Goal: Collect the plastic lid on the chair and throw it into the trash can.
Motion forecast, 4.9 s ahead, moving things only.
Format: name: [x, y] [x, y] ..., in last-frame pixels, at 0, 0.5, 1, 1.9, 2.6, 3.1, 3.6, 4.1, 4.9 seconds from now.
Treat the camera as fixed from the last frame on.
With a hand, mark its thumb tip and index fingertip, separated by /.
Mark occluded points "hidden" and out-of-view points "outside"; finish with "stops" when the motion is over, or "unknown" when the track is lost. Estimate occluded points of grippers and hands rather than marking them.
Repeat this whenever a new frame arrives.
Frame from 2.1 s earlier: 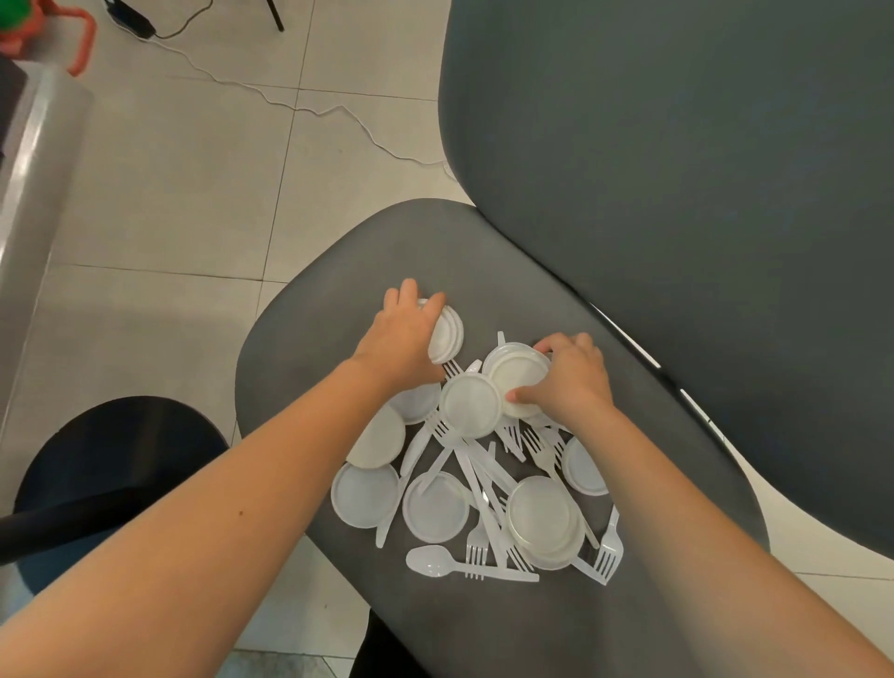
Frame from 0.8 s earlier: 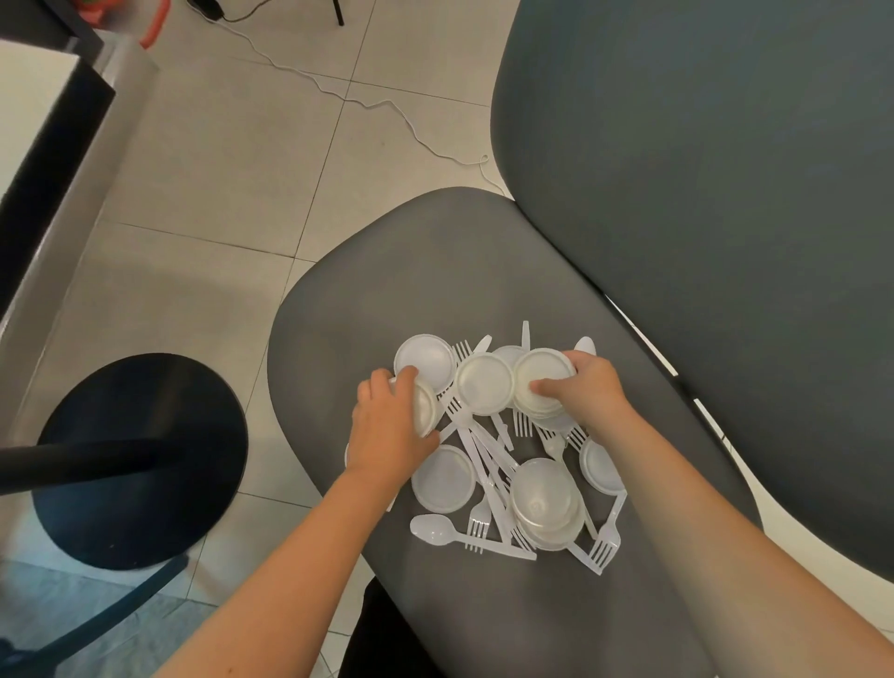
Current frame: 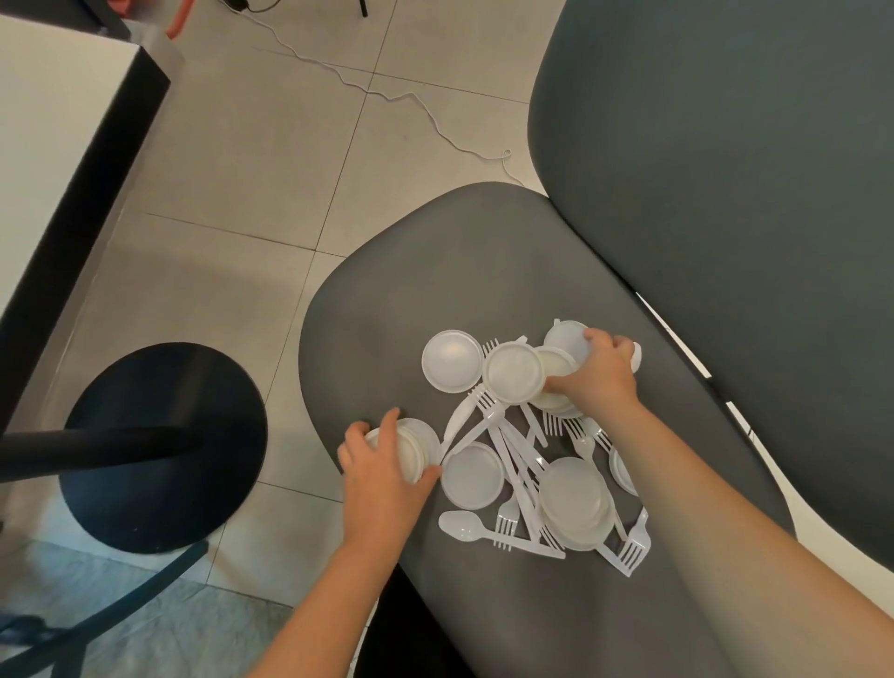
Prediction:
stack of white plastic lids: [405, 450] [419, 444] [423, 432] hidden outside outside hidden hidden hidden
stack of white plastic lids: [557, 376] [562, 369] [598, 373] hidden outside outside hidden hidden hidden
left hand: [441, 465]/[396, 406] [444, 465]/[408, 411] [465, 434]/[405, 400] unknown
right hand: [536, 379]/[585, 331] [542, 373]/[577, 345] [582, 381]/[617, 358] unknown

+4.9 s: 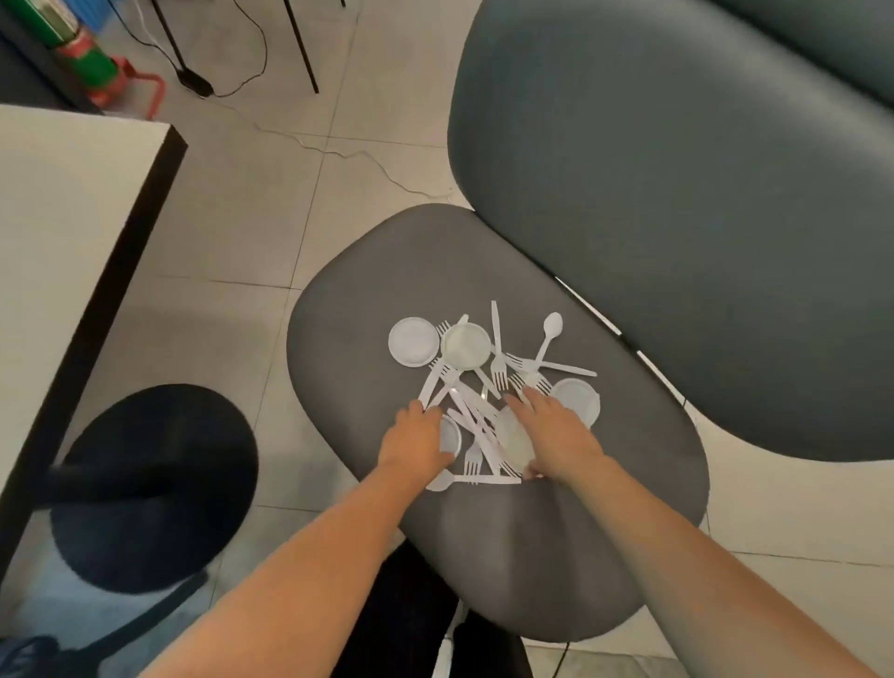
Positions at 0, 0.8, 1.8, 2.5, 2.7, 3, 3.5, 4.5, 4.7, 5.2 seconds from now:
small stack of white plastic lids: [444, 436] [441, 438] [420, 330] [467, 317] [480, 338] [480, 329] [437, 410] hidden hidden outside
stack of translucent plastic lids: [514, 439] [562, 393] [564, 395] [523, 335] [532, 352] [539, 357] [529, 401] hidden hidden outside
left hand: [453, 451]/[438, 408] [454, 446]/[437, 403] [443, 362]/[416, 315] [477, 346]/[465, 296] [481, 370]/[487, 318] [483, 358]/[487, 309] [455, 394]/[450, 377] unknown
right hand: [528, 474]/[510, 392] [549, 407]/[577, 361] [546, 417]/[570, 365] [496, 352]/[535, 305] [503, 368]/[545, 322] [510, 367]/[555, 326] [499, 397]/[550, 355] unknown

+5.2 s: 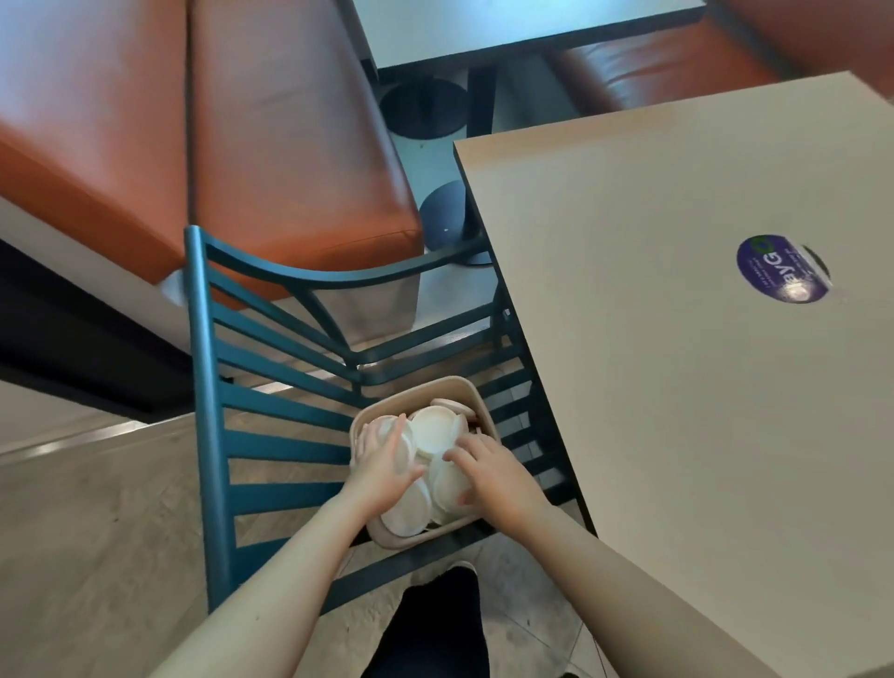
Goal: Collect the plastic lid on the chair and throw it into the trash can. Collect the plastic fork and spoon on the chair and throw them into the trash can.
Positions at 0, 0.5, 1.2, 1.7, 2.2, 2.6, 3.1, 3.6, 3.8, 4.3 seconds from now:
stack of translucent plastic lids: [453, 482] [471, 499] hidden hidden hidden hidden hidden hidden hidden hidden
left hand: [425, 458]/[398, 409] [444, 423]/[432, 392] outside outside outside outside outside outside outside outside
right hand: [458, 492]/[442, 449] [488, 472]/[484, 418] outside outside outside outside outside outside outside outside

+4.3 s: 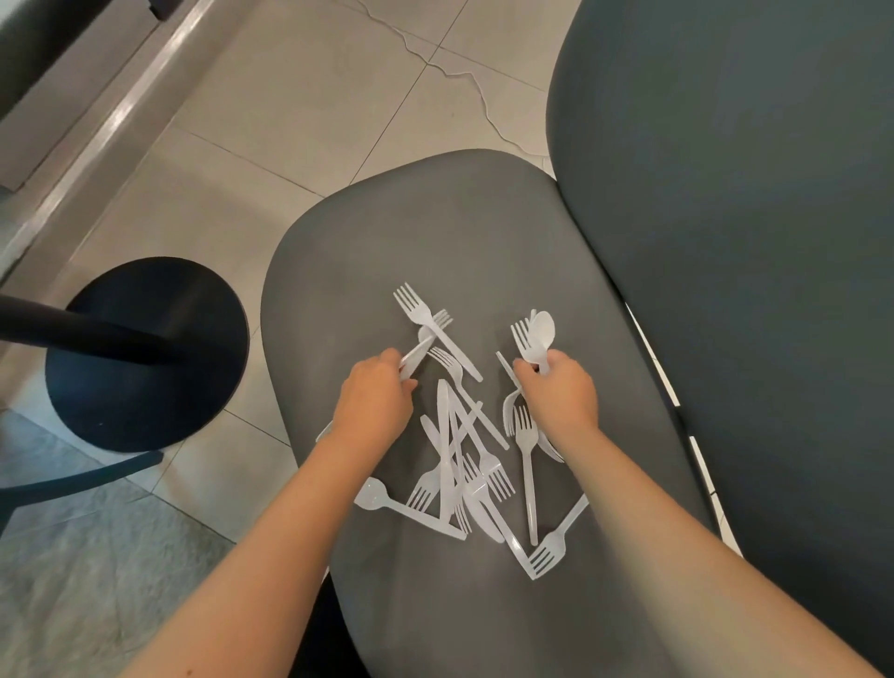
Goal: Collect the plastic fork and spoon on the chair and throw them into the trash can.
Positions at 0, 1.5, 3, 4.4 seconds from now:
bunch of white plastic cutlery: [400, 372] [450, 298] [379, 555] [438, 430]
bunch of white plastic forks and spoons: [539, 358] [546, 442] [510, 438] [537, 513]
left hand: [408, 371]/[397, 378] [455, 293]/[441, 320] [390, 507]/[401, 528] [452, 433]/[437, 450]
right hand: [526, 363]/[540, 384] [513, 454]/[543, 453] [482, 440]/[509, 450] [534, 515]/[538, 526]

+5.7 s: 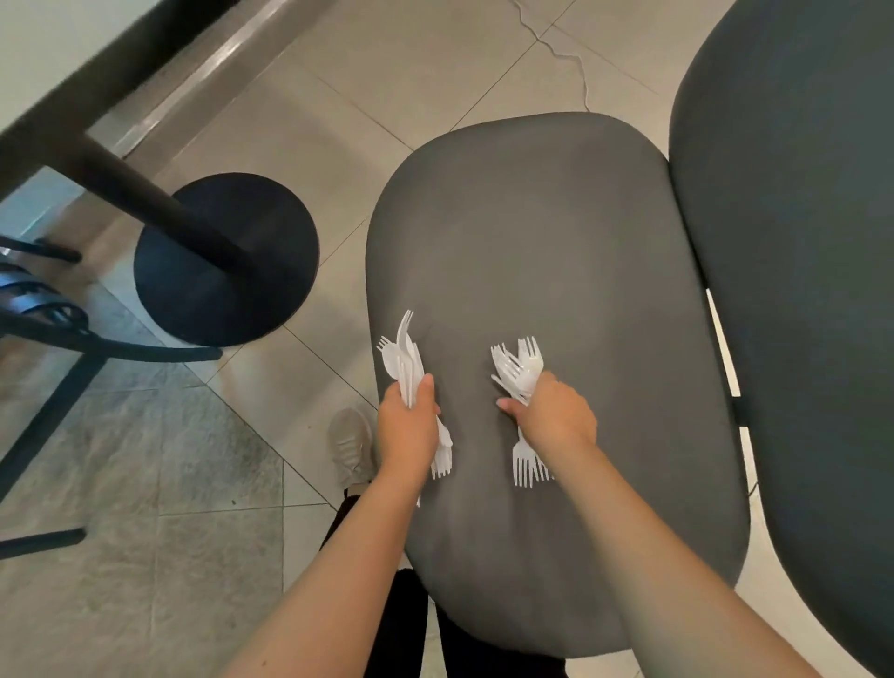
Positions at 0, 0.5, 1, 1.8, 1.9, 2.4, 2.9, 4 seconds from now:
bunch of white plastic cutlery: [413, 391] [343, 403] hidden outside outside outside outside outside
bunch of white plastic forks and spoons: [524, 403] [466, 442] hidden outside outside outside outside outside
left hand: [423, 377]/[430, 396] [373, 380]/[380, 407] unknown
right hand: [514, 395]/[537, 395] [458, 434]/[463, 433] outside outside outside outside outside outside

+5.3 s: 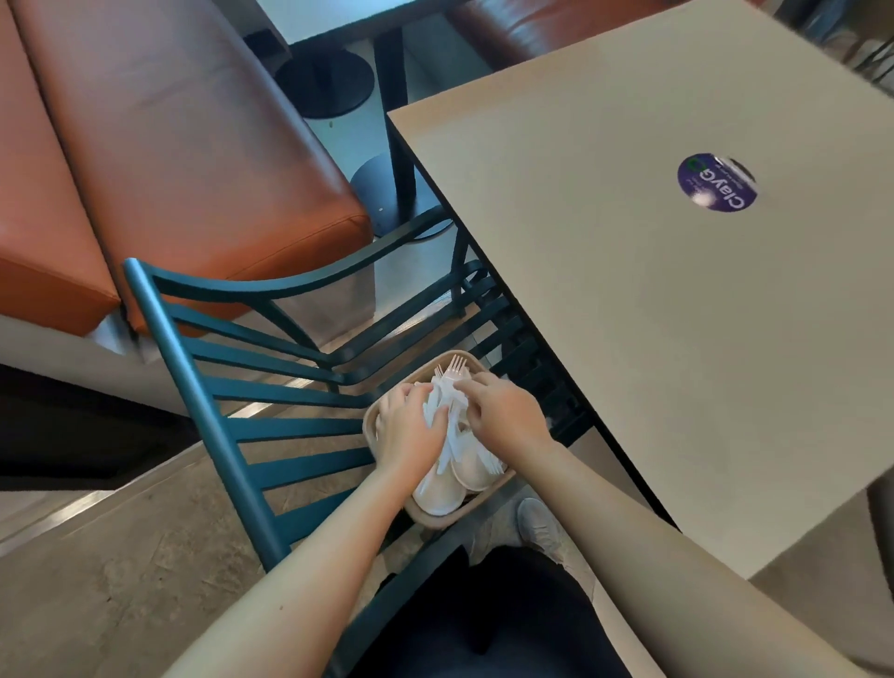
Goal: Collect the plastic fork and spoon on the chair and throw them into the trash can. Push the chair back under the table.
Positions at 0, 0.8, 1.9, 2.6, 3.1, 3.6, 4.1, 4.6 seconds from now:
bunch of white plastic cutlery: [437, 412] [569, 521] hidden hidden hidden hidden hidden hidden
bunch of white plastic forks and spoons: [461, 410] [598, 531] hidden hidden hidden hidden hidden hidden
gray padded chair: [831, 594] [831, 594] [831, 594] [831, 594] [831, 594] outside hidden outside
left hand: [441, 400]/[430, 382] outside outside unknown
right hand: [464, 396]/[452, 375] outside unknown

